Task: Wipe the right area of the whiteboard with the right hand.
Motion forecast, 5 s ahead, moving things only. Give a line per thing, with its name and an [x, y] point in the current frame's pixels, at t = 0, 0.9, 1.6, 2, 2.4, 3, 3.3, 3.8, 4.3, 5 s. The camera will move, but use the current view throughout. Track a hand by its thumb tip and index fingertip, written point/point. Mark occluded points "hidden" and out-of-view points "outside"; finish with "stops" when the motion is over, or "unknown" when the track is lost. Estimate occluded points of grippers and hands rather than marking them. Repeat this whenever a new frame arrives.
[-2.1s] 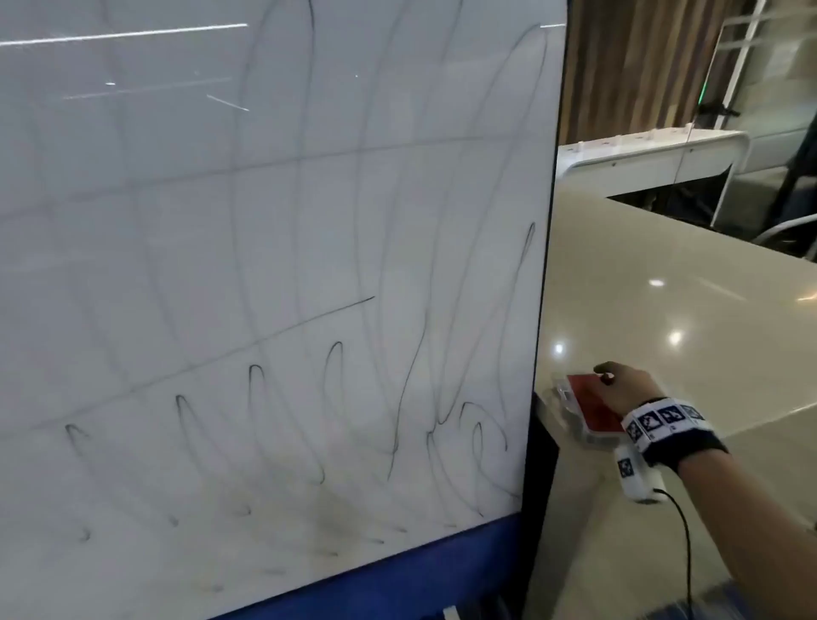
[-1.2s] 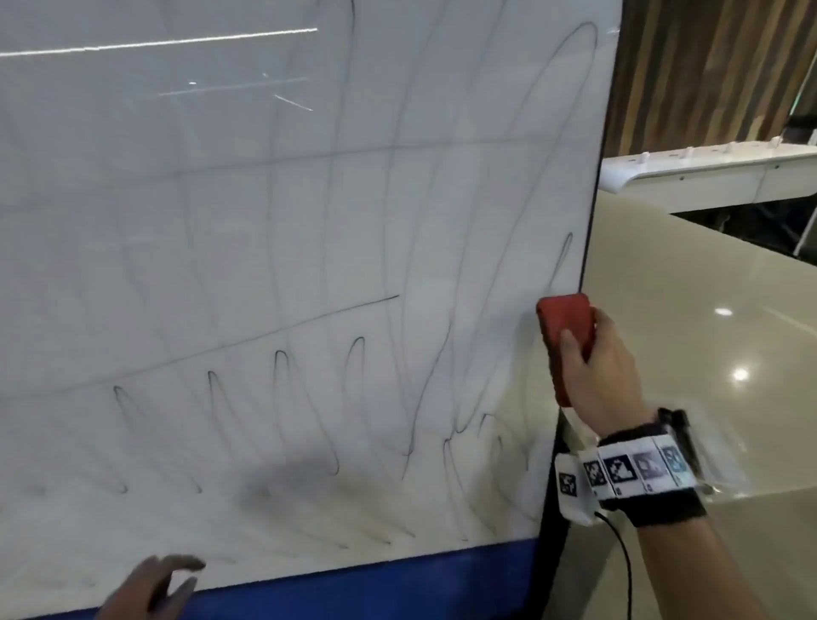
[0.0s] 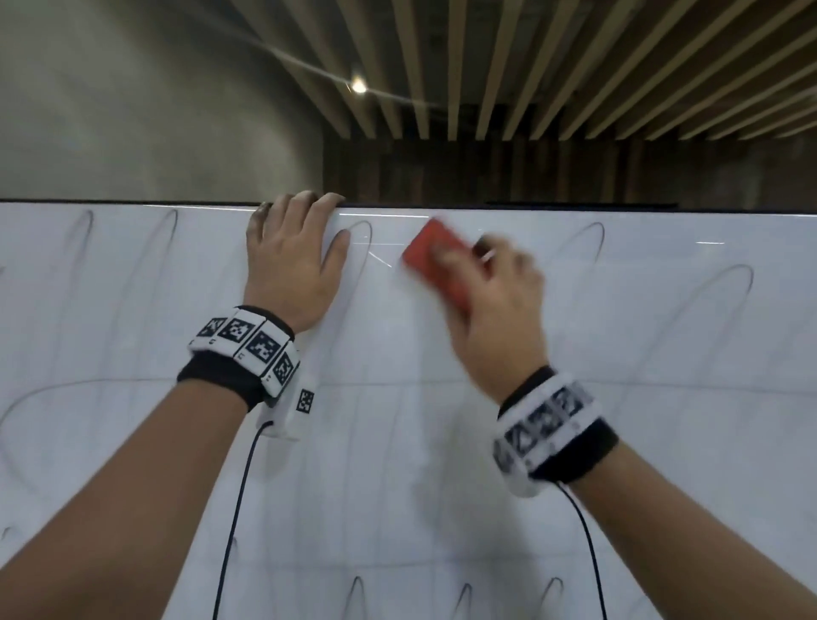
red board eraser: [444, 265] [430, 283] [389, 447] [399, 416] [556, 224] [554, 283] [543, 320] [496, 405] [509, 440] [735, 270]
left hand: [338, 232]/[333, 203] [338, 234]/[331, 200] [340, 237]/[332, 201] [339, 235]/[330, 199] [385, 246]/[346, 196] [395, 255]/[343, 200] [398, 254]/[344, 201] [400, 251]/[341, 200] [495, 299]/[487, 243] [507, 303]/[485, 243]
right hand: [452, 297]/[447, 256] [445, 318]/[429, 277] [420, 454]/[385, 439] [424, 434]/[399, 401] [552, 265]/[565, 207] [551, 319]/[554, 267] [556, 345]/[545, 299] [522, 416]/[494, 392] [531, 454]/[506, 429] [722, 296]/[739, 245]

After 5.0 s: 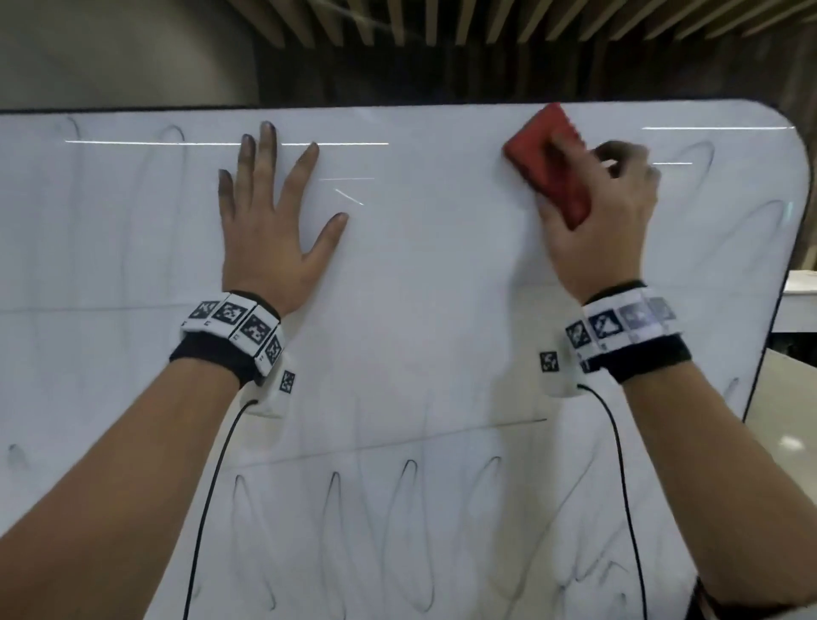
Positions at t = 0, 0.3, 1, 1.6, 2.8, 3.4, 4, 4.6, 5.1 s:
red board eraser: [553, 164] [424, 329] [699, 172] [717, 220] [734, 227] [525, 367] [532, 385] [573, 339] [567, 437]
left hand: [335, 211]/[305, 146] [338, 212]/[304, 150] [340, 214]/[303, 156] [452, 220]/[436, 161] [470, 231]/[434, 166] [485, 251]/[442, 186] [469, 284]/[438, 222] [466, 287]/[437, 228] [468, 288]/[437, 233]
right hand: [542, 191]/[556, 136] [442, 339]/[421, 319] [669, 194]/[717, 147] [684, 240]/[734, 192] [691, 251]/[746, 202] [538, 390]/[526, 356] [555, 402]/[531, 376] [594, 365]/[576, 335] [590, 459]/[568, 433]

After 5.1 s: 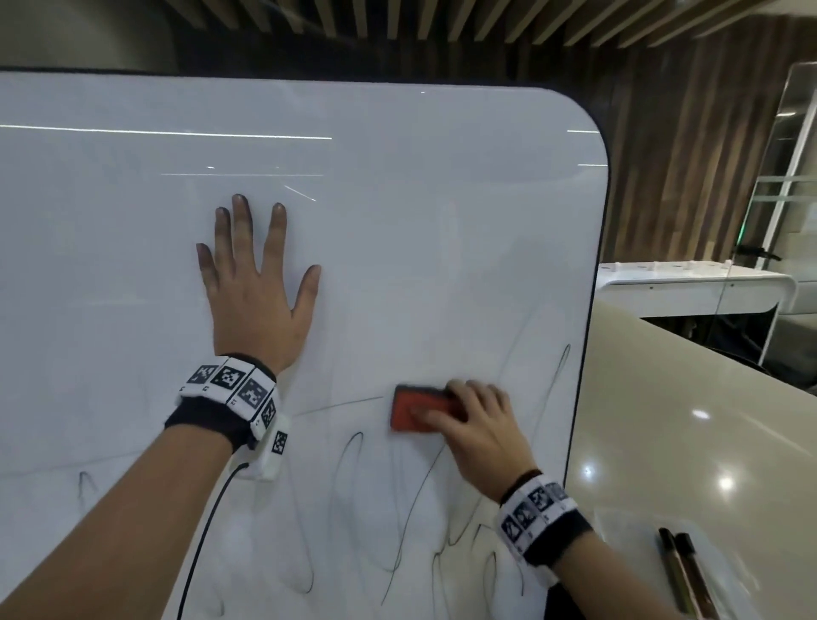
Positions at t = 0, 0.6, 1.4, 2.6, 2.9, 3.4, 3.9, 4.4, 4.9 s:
red board eraser: [428, 409] [511, 347] [460, 333] [307, 450] [402, 317] [580, 320] [560, 354] [422, 312] [280, 241]
left hand: [309, 265]/[271, 209] [324, 282]/[279, 226] [347, 308]/[293, 250] [262, 348]/[291, 296] [261, 352]/[274, 303] [352, 332]/[310, 281] [366, 334]/[310, 284] [305, 349]/[299, 299] [57, 334]/[39, 283]
right hand: [451, 429]/[424, 404] [505, 373]/[513, 336] [454, 358]/[459, 323] [324, 468]/[310, 446] [394, 341]/[401, 307] [549, 336]/[594, 313] [528, 369]/[564, 348] [399, 335]/[423, 302] [283, 272]/[276, 232]

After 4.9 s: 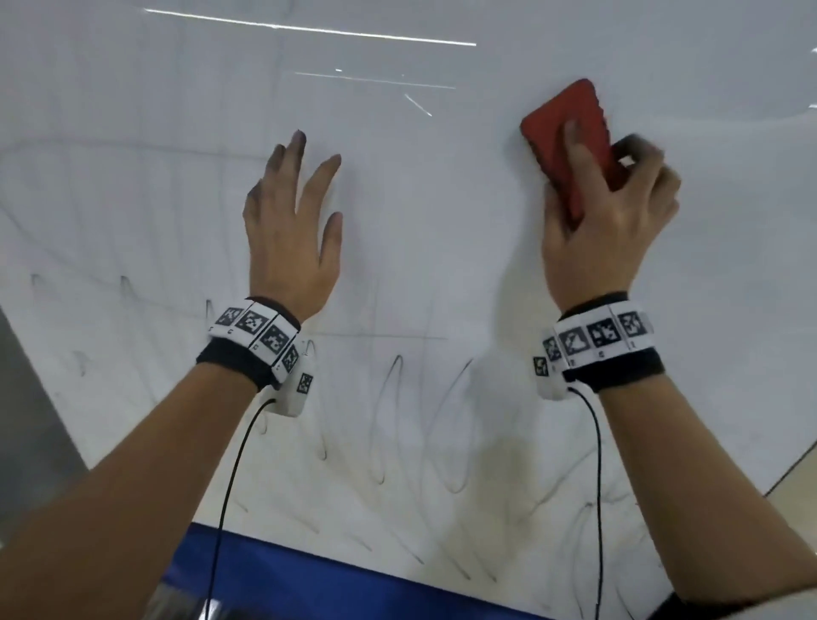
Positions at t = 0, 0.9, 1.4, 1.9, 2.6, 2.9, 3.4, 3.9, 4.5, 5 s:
red board eraser: [572, 146] [367, 379] [371, 346] [431, 259] [358, 421] [503, 296] [426, 391] [472, 373] [506, 407] [506, 412]
left hand: [333, 213]/[328, 159] [293, 237]/[312, 174] [308, 239]/[317, 182] [316, 258]/[325, 206] [318, 286]/[328, 241] [360, 298]/[334, 255] [347, 328]/[345, 282] [359, 357]/[355, 293] [451, 354]/[442, 306] [467, 366]/[443, 316]
right hand: [559, 185]/[572, 134] [397, 400]/[366, 382] [390, 369]/[372, 344] [432, 292]/[423, 255] [382, 434]/[357, 421] [495, 316]/[504, 291] [444, 402]/[431, 389] [489, 390]/[474, 371] [525, 425]/[512, 407] [517, 434]/[506, 413]

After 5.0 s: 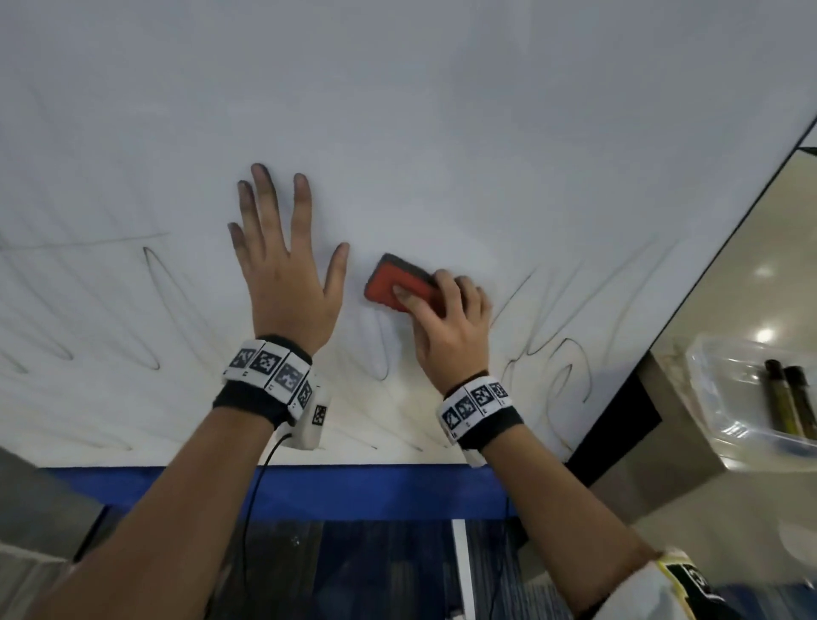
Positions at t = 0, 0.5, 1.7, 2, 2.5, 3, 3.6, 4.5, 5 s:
red board eraser: [406, 288] [709, 245] [597, 357] [546, 284] [588, 368] [575, 406] [587, 396] [555, 451] [555, 442]
left hand: [342, 240]/[294, 181] [342, 244]/[296, 188] [418, 233]/[394, 180] [416, 240]/[393, 190] [431, 262]/[398, 216] [438, 284]/[406, 236] [446, 295]/[411, 249] [451, 306]/[424, 267] [449, 313]/[426, 273]
right hand: [423, 309]/[403, 287] [660, 265]/[710, 240] [573, 355]/[611, 355] [518, 304]/[551, 282] [569, 360]/[603, 365] [557, 397]/[586, 403] [574, 389]/[600, 396] [554, 444]/[564, 453] [542, 438]/[562, 446]

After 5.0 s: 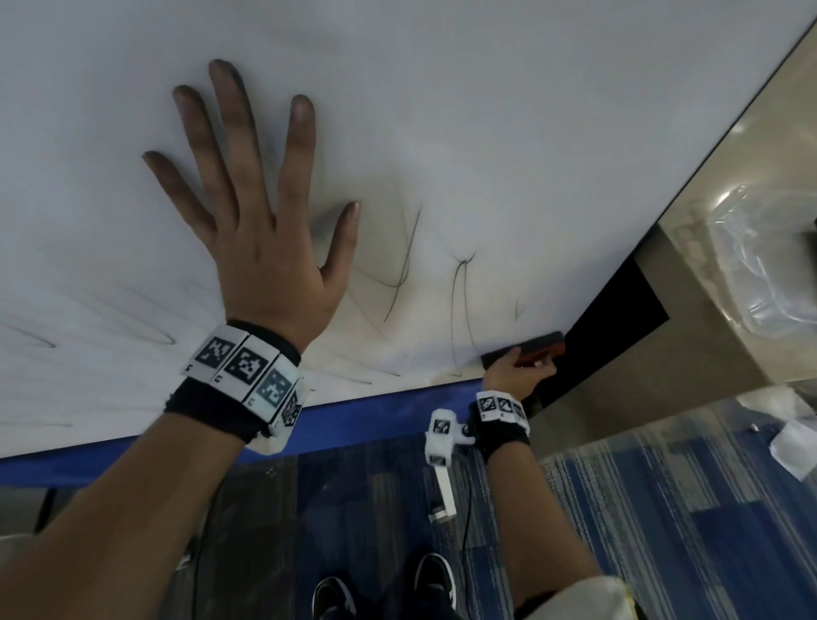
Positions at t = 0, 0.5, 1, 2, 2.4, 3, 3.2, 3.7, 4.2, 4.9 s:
red board eraser: [526, 352] [579, 187] [526, 323] [448, 275] [222, 198] [220, 235] [485, 279] [455, 301] [481, 310] [421, 343]
left hand: [344, 195]/[283, 118] [344, 220]/[296, 142] [341, 237]/[310, 164] [122, 172]/[44, 79] [28, 180]/outside [46, 222]/outside [75, 228]/[0, 136] [215, 206]/[82, 158] [221, 224]/[109, 184] [244, 255]/[149, 213]
right hand: [512, 350]/[535, 354] [537, 197]/[612, 177] [534, 306]/[556, 327] [409, 292]/[457, 264] [197, 232]/[223, 183] [217, 263]/[224, 219] [453, 284]/[513, 259] [425, 313]/[459, 288] [465, 309]/[508, 299] [403, 349]/[439, 336]

